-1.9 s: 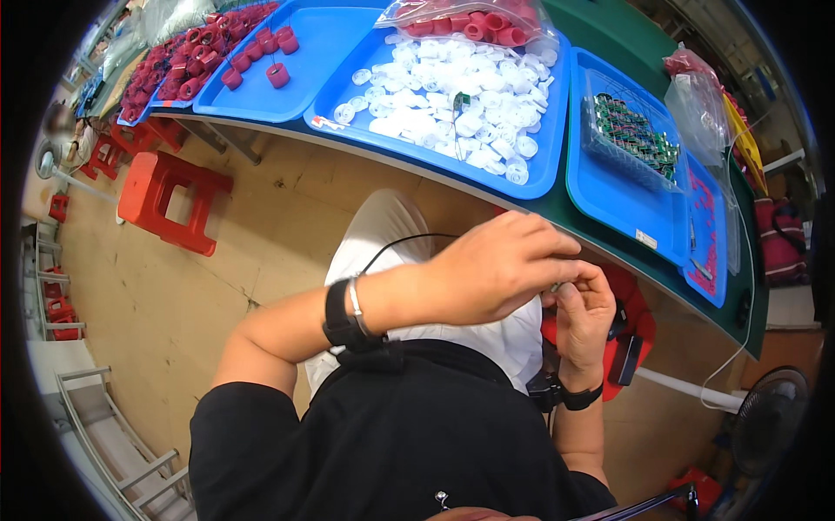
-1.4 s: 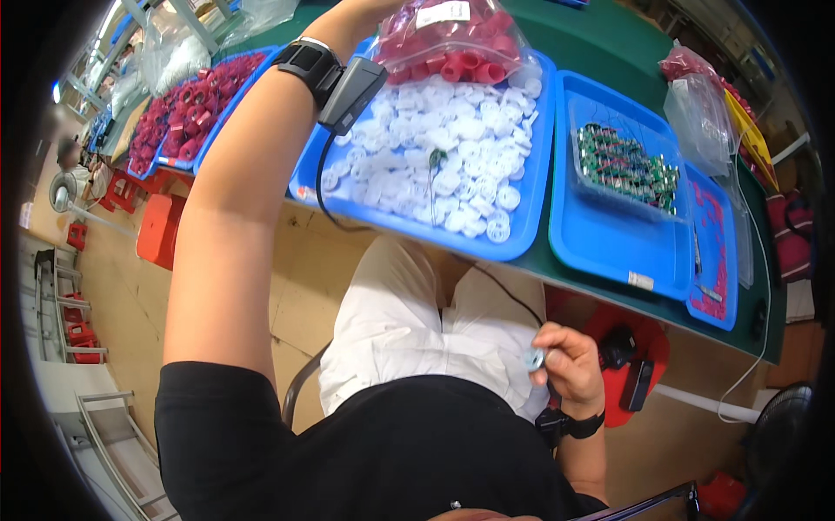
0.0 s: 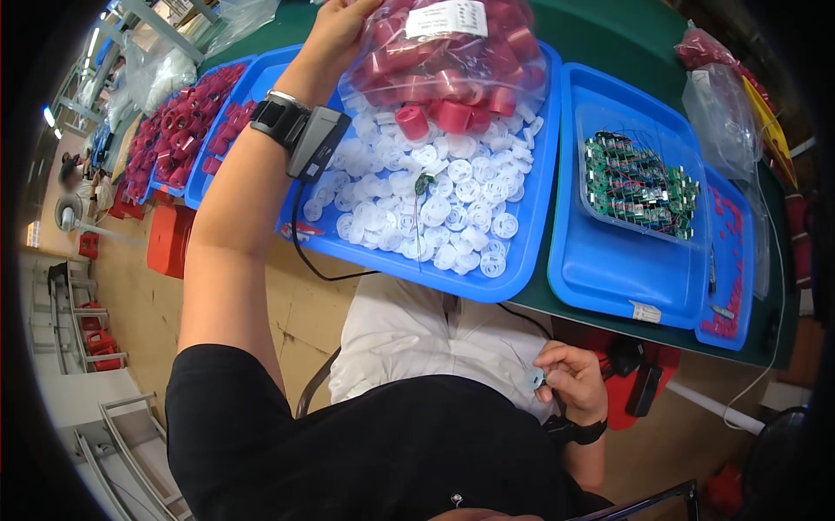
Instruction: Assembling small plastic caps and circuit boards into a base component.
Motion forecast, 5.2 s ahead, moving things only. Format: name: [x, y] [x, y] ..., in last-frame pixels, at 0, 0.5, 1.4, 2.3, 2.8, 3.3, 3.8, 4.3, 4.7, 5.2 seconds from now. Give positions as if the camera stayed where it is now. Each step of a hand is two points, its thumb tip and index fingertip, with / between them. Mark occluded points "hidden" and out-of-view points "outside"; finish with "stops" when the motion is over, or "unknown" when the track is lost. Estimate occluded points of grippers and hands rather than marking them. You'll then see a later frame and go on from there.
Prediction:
clear plastic bag of red caps: [446, 55] [452, 47] [405, 187] stops
round circuit board with white disc: [536, 378] [531, 386] [527, 376] [520, 363] [513, 351] hidden hidden hidden hidden hidden
red cylindrical plastic cap: hidden hidden [467, 187] [481, 348] [487, 362] [494, 363] [504, 384] [506, 383] [502, 379] [494, 368]
left hand: outside [403, 36]/[401, 46] [459, 191]/[461, 161] [473, 356]/[488, 325] [489, 380]/[495, 346] [490, 380]/[506, 352] [497, 401]/[506, 368] [494, 400]/[506, 374] [489, 393]/[504, 370] [485, 382]/[498, 358]
right hand: [548, 375]/[536, 364] [544, 383]/[532, 371] [545, 382]/[534, 362] [535, 374]/[533, 357] [520, 357]/[516, 345] [518, 360]/[513, 346] [517, 370]/[512, 356] [519, 374]/[513, 347] [523, 373]/[505, 343] [512, 361]/[498, 335]

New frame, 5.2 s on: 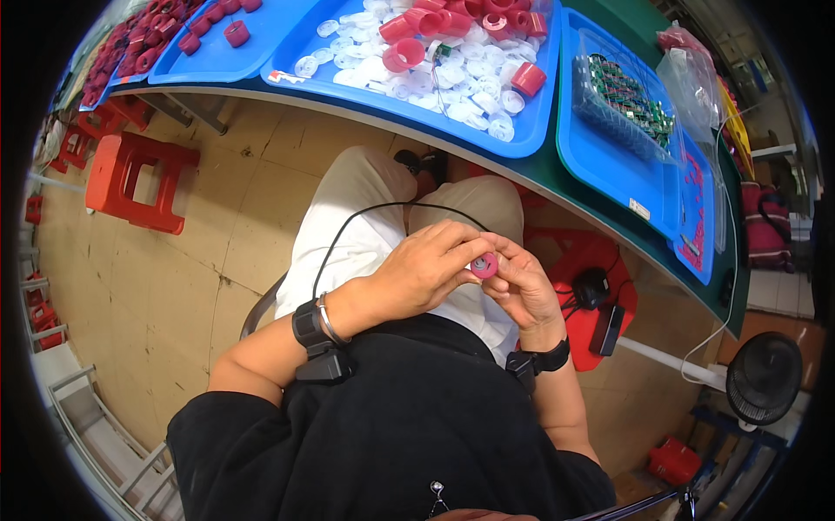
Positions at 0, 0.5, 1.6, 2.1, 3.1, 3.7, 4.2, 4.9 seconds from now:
red cylindrical plastic cap: [484, 264] [488, 274] [486, 248] [491, 258] [487, 253] [481, 252] [451, 228] [467, 252]
left hand: [475, 280]/[496, 245] [474, 282]/[496, 255] [485, 269]/[504, 234] [482, 276]/[509, 239] [484, 272]/[500, 238] [480, 266]/[491, 238] [442, 208]/[465, 217] [472, 274]/[479, 244]
right hand: [503, 259]/[483, 234] [504, 264]/[482, 233] [506, 249]/[485, 223] [504, 259]/[486, 227] [504, 253]/[488, 220] [497, 249]/[481, 218] [675, 239]/[668, 227] [686, 235]/[686, 238]

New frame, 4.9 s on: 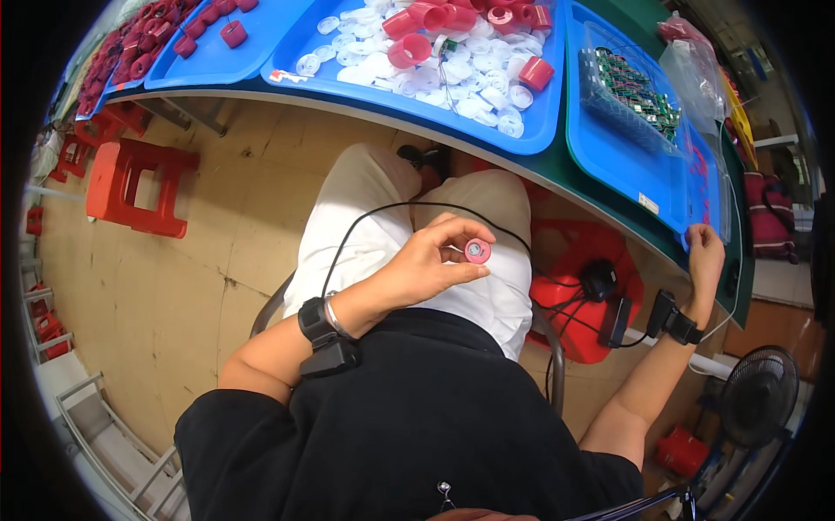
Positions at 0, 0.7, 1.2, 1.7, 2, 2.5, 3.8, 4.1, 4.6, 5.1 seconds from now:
red cylindrical plastic cap: [478, 250] [483, 253] [487, 247] [484, 250] [482, 247] [480, 256] [476, 273] [475, 277] [474, 257] [468, 265]
left hand: [484, 272]/[489, 241] [489, 272]/[495, 241] [486, 257]/[497, 240] [468, 242]/[478, 248] [465, 233]/[481, 245] [466, 236]/[477, 253] [466, 251]/[472, 267] [466, 256]/[471, 272] [461, 241]/[470, 257] [461, 248]/[468, 262]
right hand: [692, 227]/[692, 230] [502, 250]/[494, 251] [510, 244]/[502, 248] [510, 248]/[502, 250] [502, 255]/[496, 254] [498, 261]/[499, 256] [486, 269]/[477, 261] [484, 272]/[474, 265] [488, 265]/[487, 249] [489, 272]/[484, 267]

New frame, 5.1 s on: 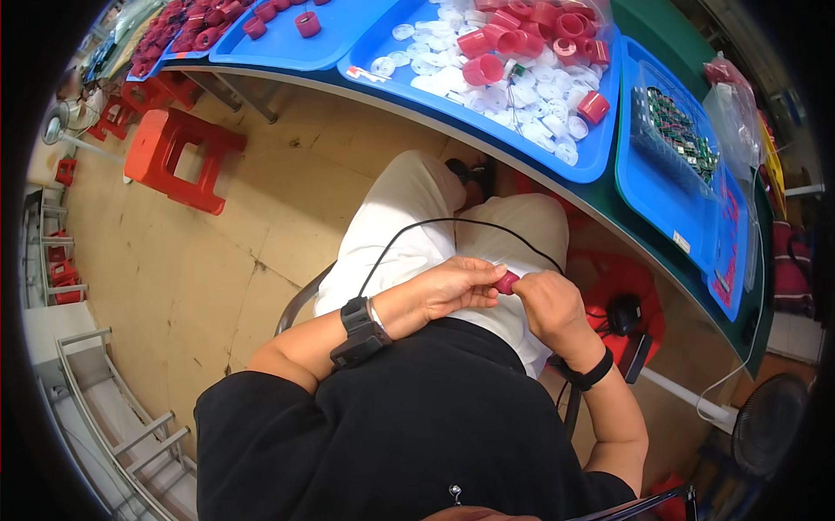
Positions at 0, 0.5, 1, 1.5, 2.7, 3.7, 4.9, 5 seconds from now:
red cylindrical plastic cap: [506, 281] [383, 48] [258, 28] stops
round green circuit board with wires: [517, 72] [517, 72] [517, 72] [520, 70] hidden [538, 269] hidden hidden
red cylindrical plastic cap: [483, 70] [483, 70] [483, 70] [485, 51] [525, 258] [526, 250] [537, 278] [536, 278]
left hand: [501, 264]/[506, 278] [382, 73]/[379, 55] [268, 26]/[258, 22] [490, 66]/[495, 42] [529, 281]/[544, 246] [525, 272]/[533, 235] [528, 287]/[553, 261] [527, 286]/[551, 260]
right hand: [525, 291]/[522, 285] [539, 278]/[542, 270] [624, 165]/[629, 150] [530, 77]/[527, 67] [545, 260]/[534, 245] [541, 271]/[543, 253] stops

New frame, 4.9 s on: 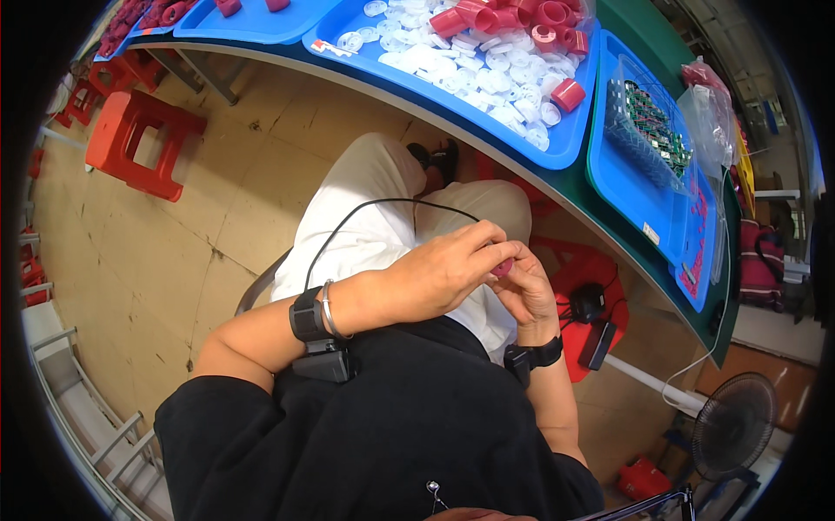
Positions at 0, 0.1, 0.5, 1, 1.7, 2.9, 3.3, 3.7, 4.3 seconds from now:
red cylindrical plastic cap: [502, 266] [501, 265] [499, 268] [497, 271] [493, 266] [473, 233] [474, 241] [485, 244] [482, 255]
left hand: [493, 274]/[520, 248] [492, 273]/[518, 247] [487, 278]/[510, 261] [493, 285]/[514, 256] [491, 282]/[511, 252] [472, 237]/[478, 222] [474, 238]/[481, 232] [484, 253]/[490, 235] [484, 277]/[497, 244]
right hand: [509, 263]/[502, 246] [508, 262]/[503, 243] [517, 264]/[502, 237] [512, 263]/[487, 239] [508, 259]/[495, 240] [657, 262]/[650, 247] [693, 259]/[696, 254] [681, 248]/[685, 246] [703, 266]/[705, 258]

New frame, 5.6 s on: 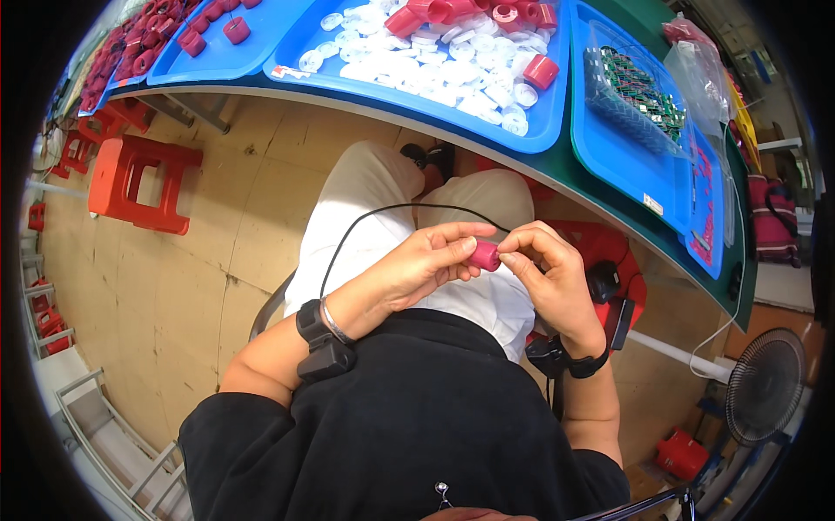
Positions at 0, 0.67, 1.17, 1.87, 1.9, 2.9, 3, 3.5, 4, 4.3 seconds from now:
red cylindrical plastic cap: [484, 255] [480, 261] [476, 258] [478, 249] [479, 249] [478, 247] [480, 249] [482, 252] outside outside
left hand: [473, 240]/[492, 234] [471, 235]/[489, 246] [469, 237]/[485, 246] [465, 230]/[482, 234] [465, 231]/[482, 235] [464, 234]/[476, 232] [470, 242]/[475, 236] [476, 251]/[481, 239] [337, 5]/outside outside
right hand: [505, 257]/[504, 249] [494, 263]/[496, 258] [488, 257]/[489, 246] [495, 243]/[487, 235] [494, 244]/[486, 236] [495, 250]/[496, 244] [493, 254]/[494, 250] [498, 248]/[494, 250] [571, 244]/[568, 231] [600, 245]/[599, 232]

